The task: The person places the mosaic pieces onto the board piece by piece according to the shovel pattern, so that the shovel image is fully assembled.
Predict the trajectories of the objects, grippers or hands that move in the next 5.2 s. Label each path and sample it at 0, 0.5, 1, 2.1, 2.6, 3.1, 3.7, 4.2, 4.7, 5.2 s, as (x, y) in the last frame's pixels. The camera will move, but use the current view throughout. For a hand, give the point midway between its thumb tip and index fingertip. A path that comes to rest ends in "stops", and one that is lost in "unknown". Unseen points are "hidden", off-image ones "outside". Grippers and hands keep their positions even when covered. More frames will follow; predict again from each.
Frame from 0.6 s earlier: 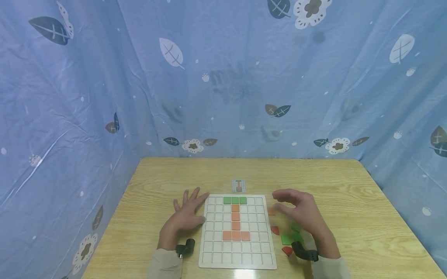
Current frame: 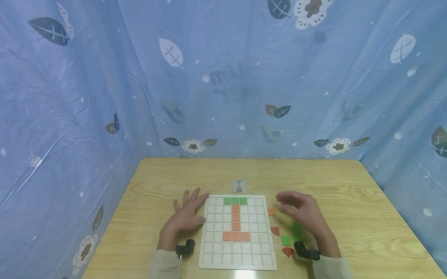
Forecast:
orange square tile: (272, 212) (272, 212) (271, 212) (272, 210) (274, 212) (264, 224) (247, 237) (239, 245) (237, 246) (236, 247)
right hand: (279, 203) (275, 209) (274, 211) (275, 209) (278, 212) (267, 225) (250, 239) (242, 246) (238, 249) (237, 248)

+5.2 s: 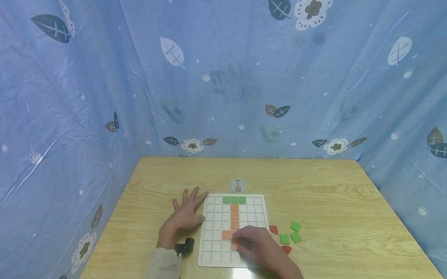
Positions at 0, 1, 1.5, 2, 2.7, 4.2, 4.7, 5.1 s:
green square tile: (295, 226) (295, 226) (295, 226) (296, 226) (295, 224) (272, 225) (246, 234) (234, 240)
right hand: (236, 246) (280, 214) (299, 220) (300, 225) (298, 224) (276, 226) (250, 235) (237, 243)

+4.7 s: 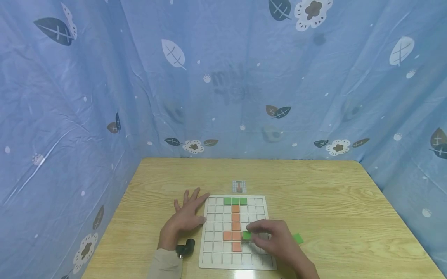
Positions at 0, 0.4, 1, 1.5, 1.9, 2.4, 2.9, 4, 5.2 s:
green square tile: (247, 236) (235, 241) (228, 245) stops
right hand: (250, 236) (238, 244) (230, 249) (228, 249) (227, 249) (227, 249) (242, 234) (290, 232) (300, 241)

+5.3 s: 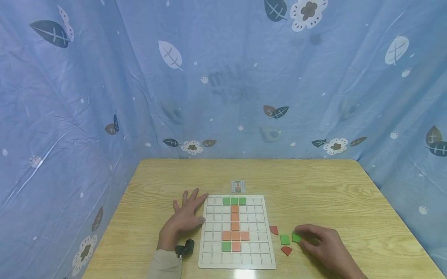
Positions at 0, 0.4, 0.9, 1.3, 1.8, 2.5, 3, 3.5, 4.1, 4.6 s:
green square tile: (297, 238) (294, 234) (280, 234) (270, 236) (255, 240) (247, 245) stops
right hand: (299, 240) (298, 236) (284, 236) (274, 238) (258, 243) (250, 248) (248, 248) (247, 248) (268, 228) (285, 229)

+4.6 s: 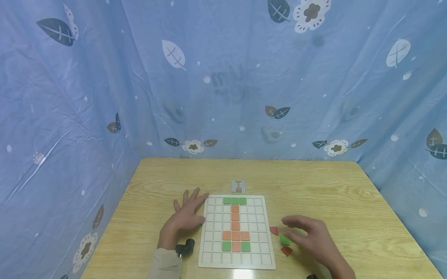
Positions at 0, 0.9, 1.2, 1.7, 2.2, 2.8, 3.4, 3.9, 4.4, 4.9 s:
green square tile: (285, 240) (285, 240) (285, 239) (285, 239) (286, 239) (286, 238) (286, 236) (280, 234) (264, 238) (247, 246)
right hand: (285, 229) (288, 241) (288, 240) (288, 240) (287, 241) (288, 240) (289, 238) (283, 236) (269, 239) (252, 248)

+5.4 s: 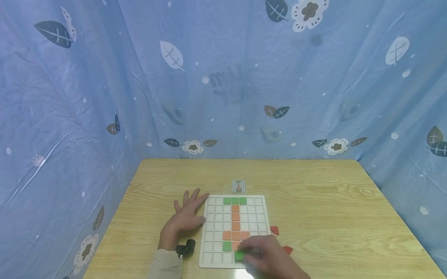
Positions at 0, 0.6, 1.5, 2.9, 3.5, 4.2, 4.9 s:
red quarter-circle tile: (275, 230) (275, 230) (275, 230) (275, 230) (275, 229) (274, 228) (253, 241)
right hand: (242, 258) (239, 261) (239, 259) (276, 227) (276, 230) (275, 230) (257, 243)

